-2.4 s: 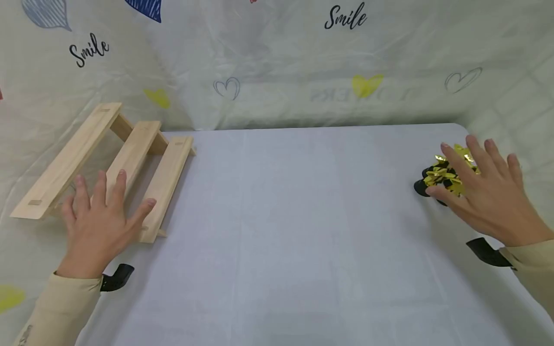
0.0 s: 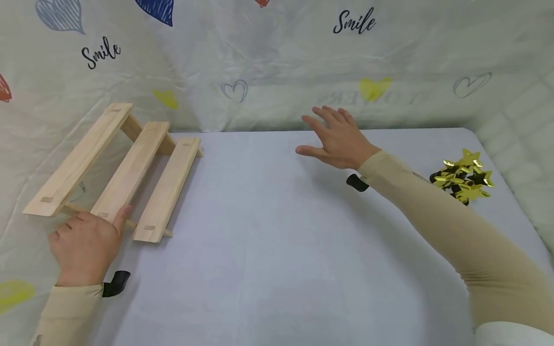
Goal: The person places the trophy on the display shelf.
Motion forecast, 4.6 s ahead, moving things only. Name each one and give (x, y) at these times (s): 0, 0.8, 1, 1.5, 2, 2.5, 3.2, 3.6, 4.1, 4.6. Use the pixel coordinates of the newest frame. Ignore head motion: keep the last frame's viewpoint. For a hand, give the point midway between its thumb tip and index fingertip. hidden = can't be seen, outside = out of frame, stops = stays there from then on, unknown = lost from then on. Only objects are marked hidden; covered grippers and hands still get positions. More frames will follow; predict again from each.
three-tier wooden display shelf: (132, 170) (148, 166) (153, 164) (164, 166) (170, 166) (170, 165) (174, 165) (186, 162) (212, 159) (240, 157)
left hand: (112, 220) (122, 219) (123, 216) (125, 207) (125, 199) (130, 193) (134, 195) (145, 189) (171, 182) (198, 175)
right hand: (309, 133) (267, 135) (256, 135) (232, 134) (224, 139) (219, 140) (227, 148) (241, 150) (267, 151) (297, 154)

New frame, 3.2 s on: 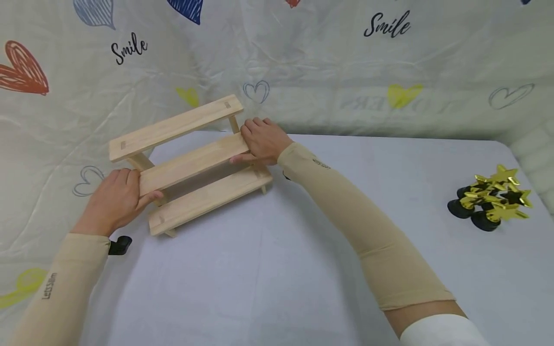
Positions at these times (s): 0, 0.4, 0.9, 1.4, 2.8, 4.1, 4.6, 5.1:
three-tier wooden display shelf: (194, 163) (206, 161) (231, 160) (259, 158) (329, 165) stops
left hand: (154, 191) (164, 186) (190, 181) (218, 175) (284, 171) stops
right hand: (247, 149) (261, 152) (287, 154) (319, 159) (397, 175) (536, 161) (531, 186) (522, 196)

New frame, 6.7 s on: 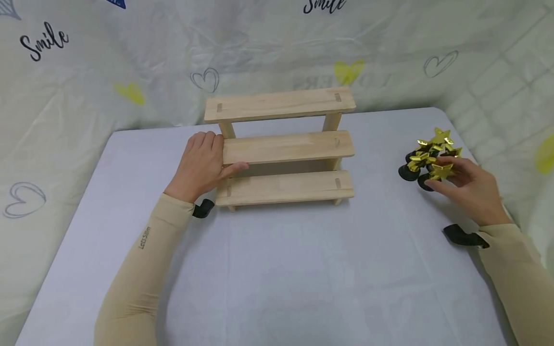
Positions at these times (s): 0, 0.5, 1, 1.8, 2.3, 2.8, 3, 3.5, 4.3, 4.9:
gold star trophy with black base: (435, 176) (435, 176) (435, 178) (435, 177) (435, 179) (437, 179) (438, 177) (441, 175) (425, 170) (396, 166)
right hand: (442, 173) (444, 177) (442, 184) (442, 184) (442, 185) (443, 183) (445, 184) (446, 182) (431, 175) (403, 172)

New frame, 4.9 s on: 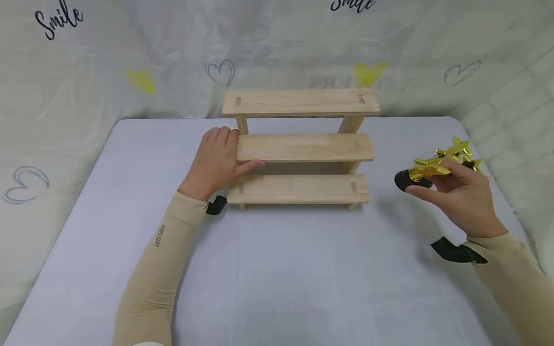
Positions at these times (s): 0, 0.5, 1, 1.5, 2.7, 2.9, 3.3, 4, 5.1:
gold star trophy with black base: (417, 174) (385, 167) (345, 168) (318, 173) (272, 185) (268, 185) (263, 185) (256, 184) (254, 181)
right hand: (424, 180) (389, 175) (351, 175) (325, 181) (279, 192) (275, 192) (268, 192) (260, 189) (260, 187)

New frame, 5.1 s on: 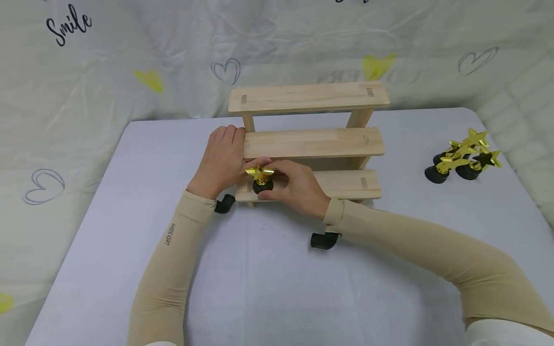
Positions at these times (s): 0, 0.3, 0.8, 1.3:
right hand: (267, 185) (277, 185) (309, 177) (344, 162)

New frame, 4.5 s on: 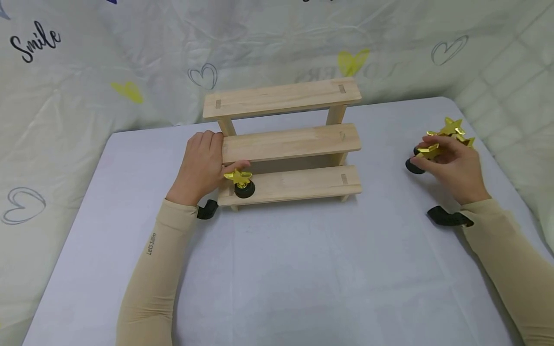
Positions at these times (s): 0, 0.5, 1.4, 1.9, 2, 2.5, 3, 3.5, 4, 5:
gold star trophy with black base: (422, 159) (423, 157) (413, 158) (413, 158) (412, 158) (409, 158) (404, 157) (401, 155) (400, 153) (384, 155)
right hand: (428, 150) (428, 153) (417, 160) (419, 164) (418, 164) (416, 164) (409, 160) (406, 158) (405, 159) (389, 160)

